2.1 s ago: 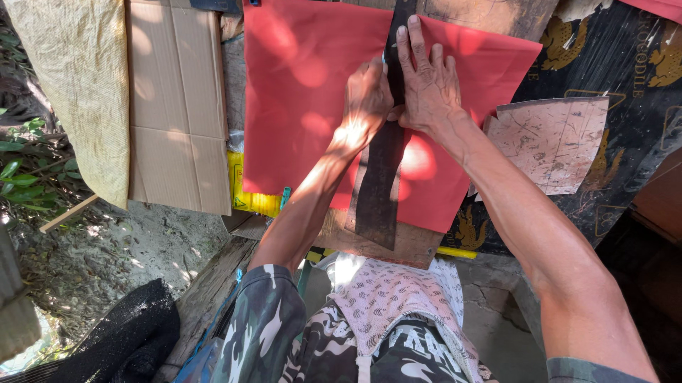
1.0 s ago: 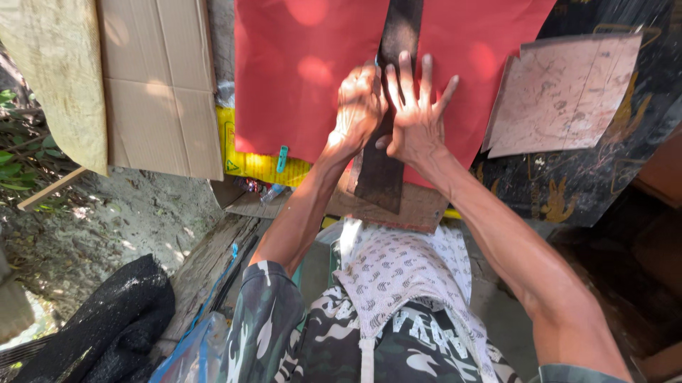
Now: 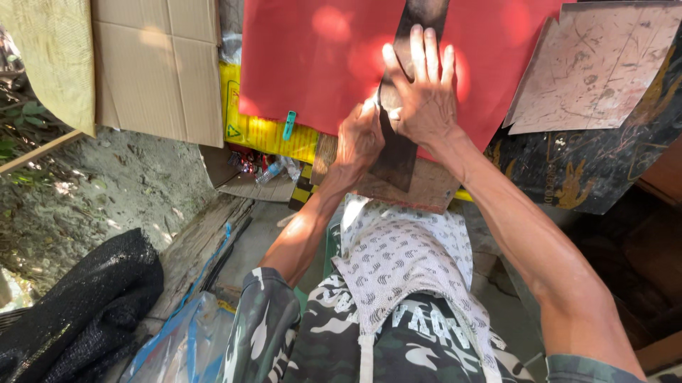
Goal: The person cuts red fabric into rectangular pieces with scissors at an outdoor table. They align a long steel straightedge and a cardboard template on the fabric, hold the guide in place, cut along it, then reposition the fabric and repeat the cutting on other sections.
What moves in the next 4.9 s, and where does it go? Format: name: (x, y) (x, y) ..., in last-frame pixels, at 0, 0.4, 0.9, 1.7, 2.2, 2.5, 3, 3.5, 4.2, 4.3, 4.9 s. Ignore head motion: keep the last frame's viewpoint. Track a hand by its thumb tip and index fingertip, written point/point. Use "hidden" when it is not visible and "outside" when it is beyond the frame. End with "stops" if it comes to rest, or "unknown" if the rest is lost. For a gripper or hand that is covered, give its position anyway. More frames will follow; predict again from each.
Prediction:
teal-handled cutter: (376, 99) (371, 119) (361, 160) (389, 19) outside outside (378, 15) (397, 10) (396, 6) (397, 8) (395, 16)
red fabric piece with clips: (314, 37) (314, 37) (314, 37) (314, 37) (319, 13) (319, 11) (312, 16) stops
left hand: (377, 109)/(373, 115) (373, 122)/(374, 118) (360, 166)/(361, 164) unknown
right hand: (390, 110)/(395, 46) (375, 113)/(390, 48) (370, 123)/(391, 53) (413, 53)/outside (413, 52)/outside (414, 47)/outside (410, 49)/outside (420, 50)/outside (413, 69)/outside (416, 64)/outside (412, 57)/outside

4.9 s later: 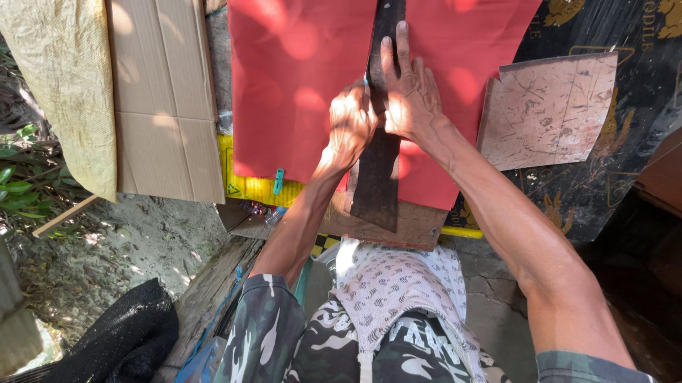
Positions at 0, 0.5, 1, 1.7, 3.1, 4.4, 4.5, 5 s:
dark tapered steel straightedge: (382, 89) (382, 89) (382, 89) (382, 89) (382, 89) (373, 98) (375, 103) (189, 88)
teal-handled cutter: (365, 82) (361, 117) (362, 124) (351, 191) hidden (336, 194) (336, 196) (204, 187)
pinkish cardboard template: (548, 112) (548, 112) (548, 112) (548, 112) (548, 112) (548, 112) (542, 112) (580, 109)
left hand: (367, 91)/(368, 88) (361, 129)/(358, 122) (365, 138)/(362, 135) (353, 198)/(353, 196) (294, 22)/(281, 28) (360, 197)/(344, 194) (353, 198)/(345, 197) (218, 170)/(213, 175)
right hand: (388, 110)/(388, 39) (387, 122)/(390, 51) (385, 146)/(378, 89) (383, 148)/(365, 89) (380, 149)/(375, 81) (531, 121)/(595, 102) (532, 123)/(607, 103) (618, 130)/(642, 122)

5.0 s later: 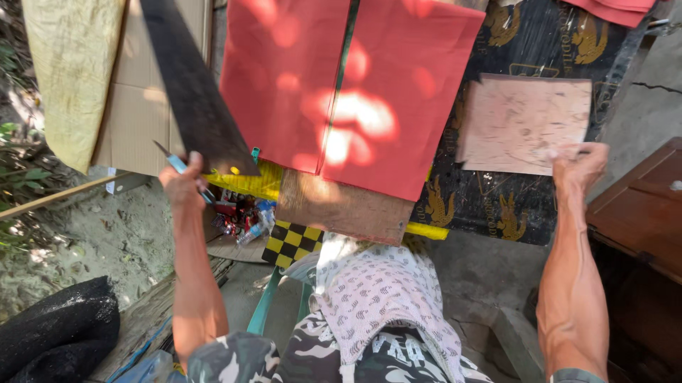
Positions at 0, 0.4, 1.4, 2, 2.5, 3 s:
dark tapered steel straightedge: (186, 69) (160, 69) (155, 62) stops
teal-handled cutter: (181, 168) (175, 160) (344, 62) (343, 86) outside hidden
red fabric piece: (396, 98) (396, 98) (394, 108) (470, 52) outside outside
left hand: (199, 154)/(193, 159) (191, 147)/(184, 153) (372, 87)/(372, 71) (369, 97)/(363, 92) outside outside
right hand: (558, 150)/(576, 143) (443, 110)/(453, 91) (445, 39)/(451, 34) (557, 19)/(572, 8) outside outside

